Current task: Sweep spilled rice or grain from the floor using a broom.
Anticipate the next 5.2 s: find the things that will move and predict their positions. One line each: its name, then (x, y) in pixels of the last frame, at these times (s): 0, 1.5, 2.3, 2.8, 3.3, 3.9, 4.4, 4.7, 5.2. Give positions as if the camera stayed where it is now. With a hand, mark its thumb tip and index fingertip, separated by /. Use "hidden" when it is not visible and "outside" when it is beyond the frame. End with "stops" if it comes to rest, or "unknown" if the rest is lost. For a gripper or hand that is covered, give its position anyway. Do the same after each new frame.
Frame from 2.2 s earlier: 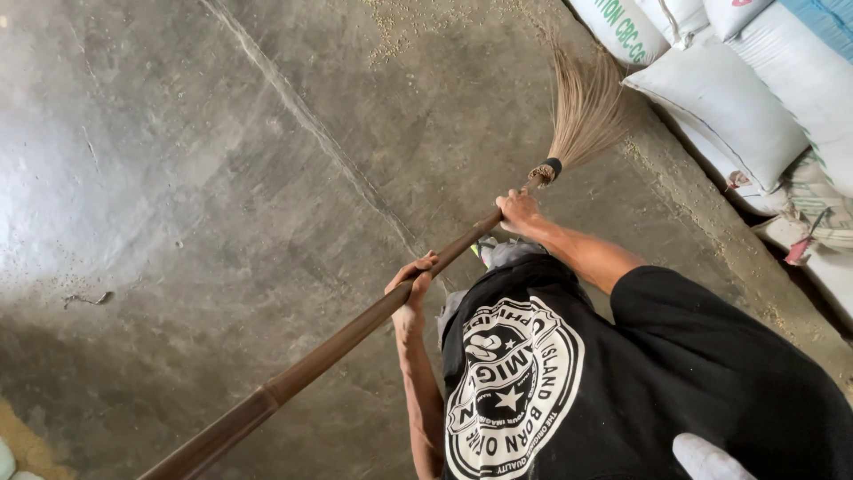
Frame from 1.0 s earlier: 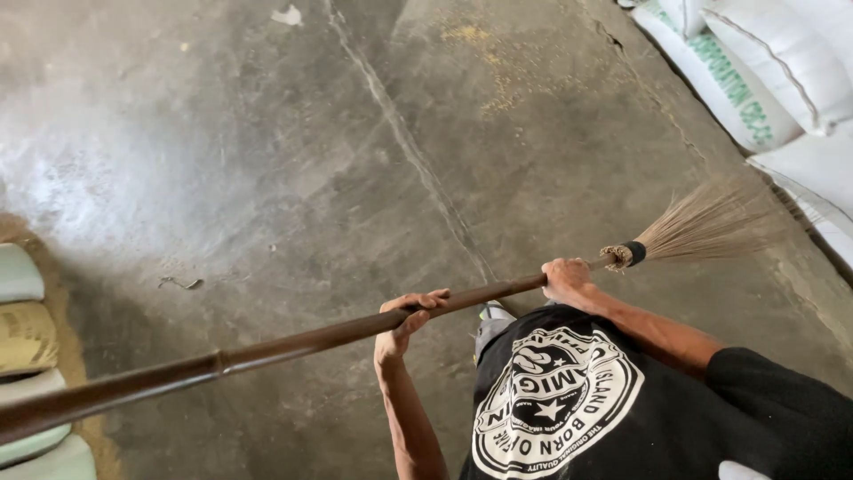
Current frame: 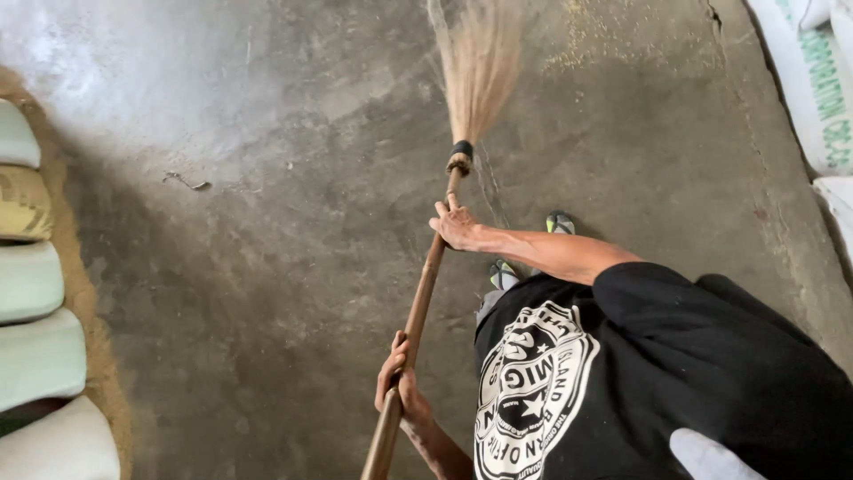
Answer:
stick broom with long bamboo handle: (412, 333) (543, 224) (535, 210) (487, 263) (430, 231) (450, 185) (498, 158) (509, 140) (455, 84)
left hand: (401, 371)/(400, 354) (574, 205)/(576, 197) (556, 198)/(559, 185) (490, 272)/(488, 253) (435, 224)/(429, 214) (451, 152)/(450, 146) (509, 122)/(514, 116) (520, 103)/(528, 99) (447, 39)/(459, 35)
right hand: (442, 233)/(440, 227) (618, 205)/(624, 195) (624, 199)/(626, 196) (549, 183)/(561, 177) (459, 157)/(463, 149) (510, 157)/(509, 148) (576, 151)/(581, 139) (604, 147)/(605, 144) (562, 115)/(568, 111)

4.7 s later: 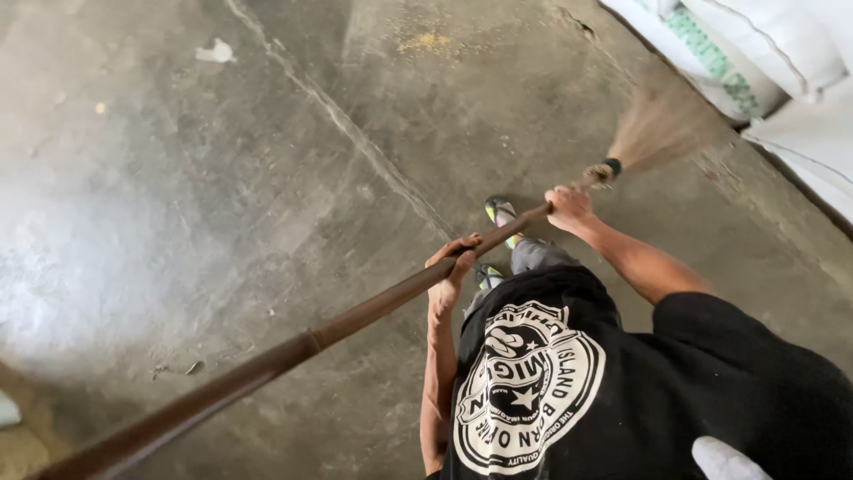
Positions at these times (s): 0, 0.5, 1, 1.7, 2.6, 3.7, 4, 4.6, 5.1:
stick broom with long bamboo handle: (469, 255) (401, 249) (357, 327) (410, 335) (378, 203) (341, 176) (287, 206) (225, 322) (260, 263)
left hand: (470, 253)/(474, 242) (383, 251)/(390, 237) (334, 359)/(331, 335) unknown
right hand: (551, 207)/(551, 203) (503, 207)/(507, 201) (432, 222)/(433, 218) (369, 238)/(370, 237) (434, 157)/(431, 150) (451, 153)/(453, 145) (407, 153)/(407, 148) (281, 207)/(282, 197) (283, 205)/(280, 196)

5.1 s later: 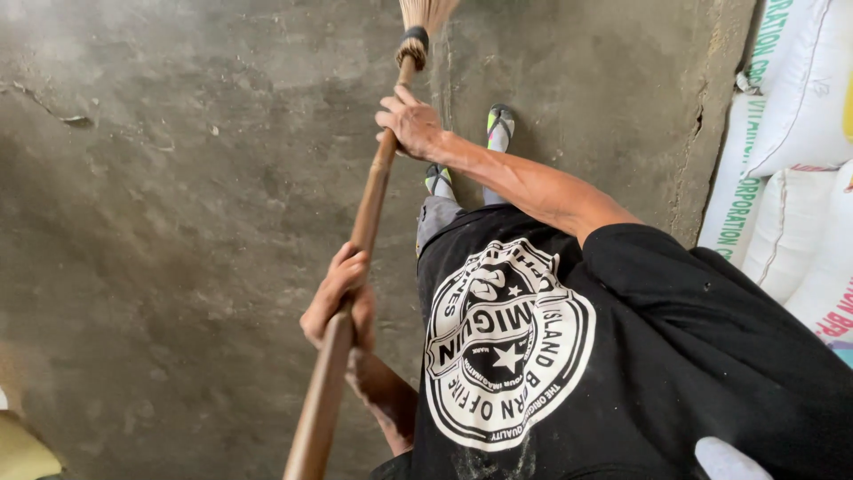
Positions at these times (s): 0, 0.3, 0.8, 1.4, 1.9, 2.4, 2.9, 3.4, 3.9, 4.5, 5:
stick broom with long bamboo handle: (357, 253) (445, 197) (532, 133) (582, 91) (595, 80) (529, 42) (373, 50) (374, 60) (444, 9) outside outside
left hand: (361, 289)/(352, 267) (467, 203)/(469, 185) (579, 126)/(594, 109) (644, 54)/(655, 47) (663, 42)/(659, 41) (567, 7)/(554, 14) (382, 16)/(374, 28) (381, 18)/(372, 26) outside outside outside
right hand: (382, 138)/(386, 126) (450, 125)/(459, 116) (544, 85)/(555, 79) (629, 110)/(633, 111) (640, 101)/(646, 102) (561, 45)/(573, 38) outside (376, 18)/(380, 4) outside (614, 13)/(620, 0) (661, 37)/(667, 31)

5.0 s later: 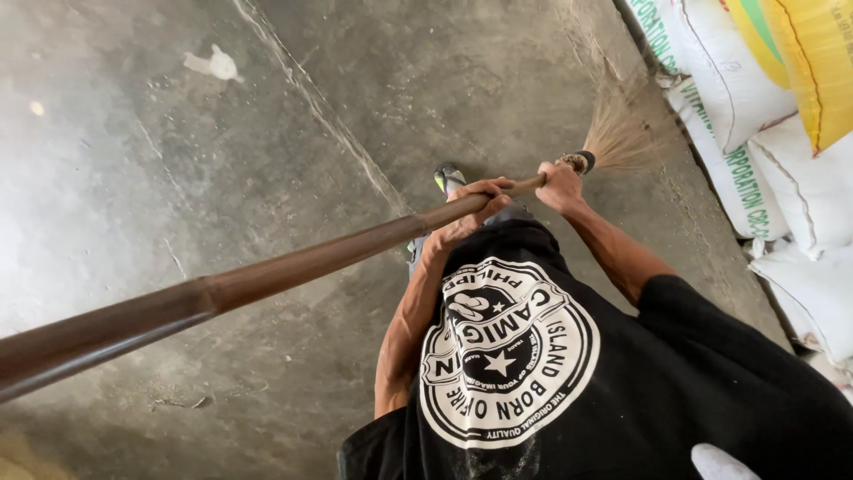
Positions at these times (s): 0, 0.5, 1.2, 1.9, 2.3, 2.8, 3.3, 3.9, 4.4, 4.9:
stick broom with long bamboo handle: (493, 197) (412, 230) (316, 279) (311, 211) (344, 156) (400, 119) (401, 108) (304, 138) (288, 184) (295, 141)
left hand: (504, 201)/(501, 198) (415, 252)/(411, 246) (306, 303)/(311, 300) (290, 209)/(294, 210) (329, 143)/(329, 146) (395, 101)/(395, 101) (391, 87)/(392, 90) (272, 125)/(278, 133) (264, 174)/(273, 180) (273, 110)/(277, 119)
right hand: (539, 183)/(540, 176) (466, 179)/(475, 175) (317, 196)/(315, 186) (342, 164)/(332, 151) (388, 122)/(382, 105) (461, 107)/(462, 92) (476, 110)/(481, 99) (374, 93)/(375, 78) (295, 114)/(296, 99) (317, 102)/(301, 89)

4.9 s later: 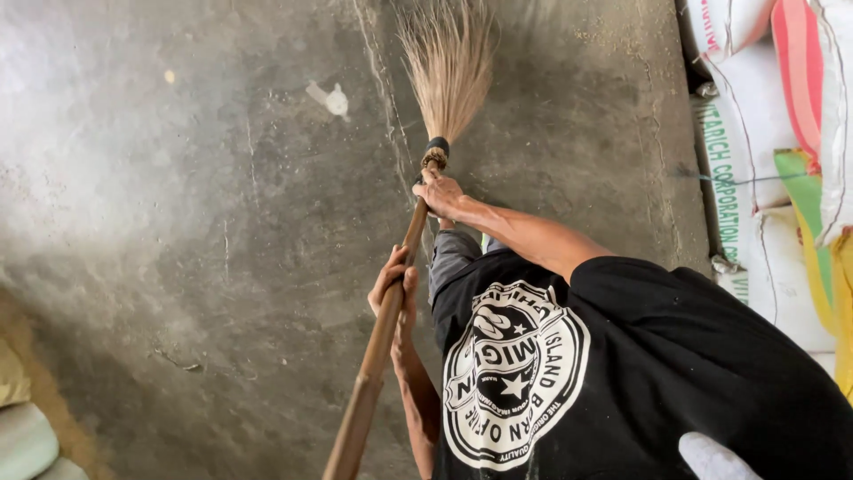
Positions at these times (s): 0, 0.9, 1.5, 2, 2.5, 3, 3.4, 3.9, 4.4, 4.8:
stick broom with long bamboo handle: (405, 260) (468, 179) (428, 175) (335, 191) (315, 170) (408, 78) (456, 53) (454, 40) (390, 11) outside
left hand: (412, 268)/(409, 270) (474, 175)/(472, 174) (419, 174)/(419, 173) (316, 189)/(317, 189) (300, 163)/(299, 167) (402, 49)/(398, 50) (460, 11)/(457, 13) outside/(459, 2) outside outside
right hand: (429, 210)/(420, 194) (534, 169)/(538, 161) (496, 165)/(501, 160) (394, 133)/(403, 127) (348, 117)/(351, 106) (448, 66)/(447, 47) (515, 58)/(517, 45) (529, 76)/(536, 66) (486, 48)/(493, 40) outside

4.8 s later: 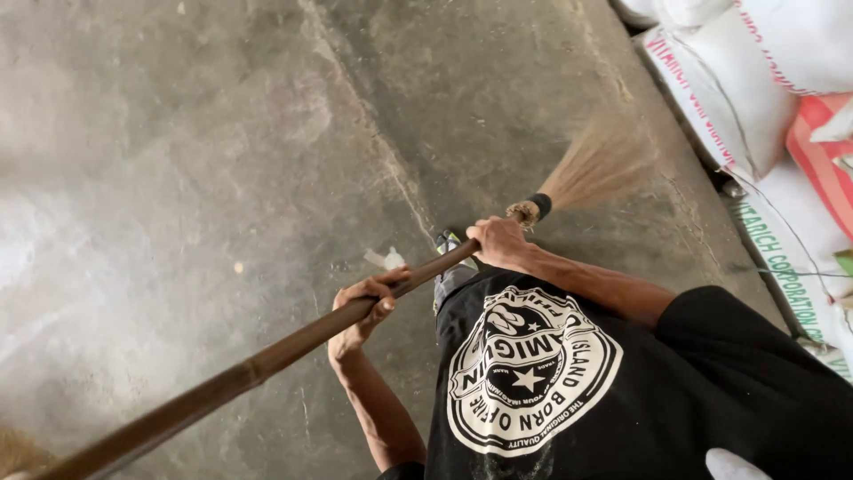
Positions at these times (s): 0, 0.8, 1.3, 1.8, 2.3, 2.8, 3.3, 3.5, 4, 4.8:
stick broom with long bamboo handle: (397, 287) (316, 321) (336, 288) (350, 249) (379, 200) (444, 166) (457, 166) (440, 157) (342, 173) (246, 219)
left hand: (395, 305)/(393, 302) (297, 331)/(301, 324) (320, 288)/(322, 285) (339, 235)/(343, 234) (384, 179)/(387, 180) (453, 144)/(453, 145) (463, 137)/(465, 137) (441, 127)/(445, 128) (329, 145)/(332, 144) (207, 207)/(214, 204)
right hand: (474, 249)/(476, 241) (332, 233)/(331, 227) (345, 242)/(340, 236) (377, 211)/(370, 198) (403, 172)/(400, 158) (486, 160)/(490, 147) (516, 175)/(520, 165) (505, 168)/(508, 161) (415, 146)/(414, 138) (263, 172)/(261, 171)

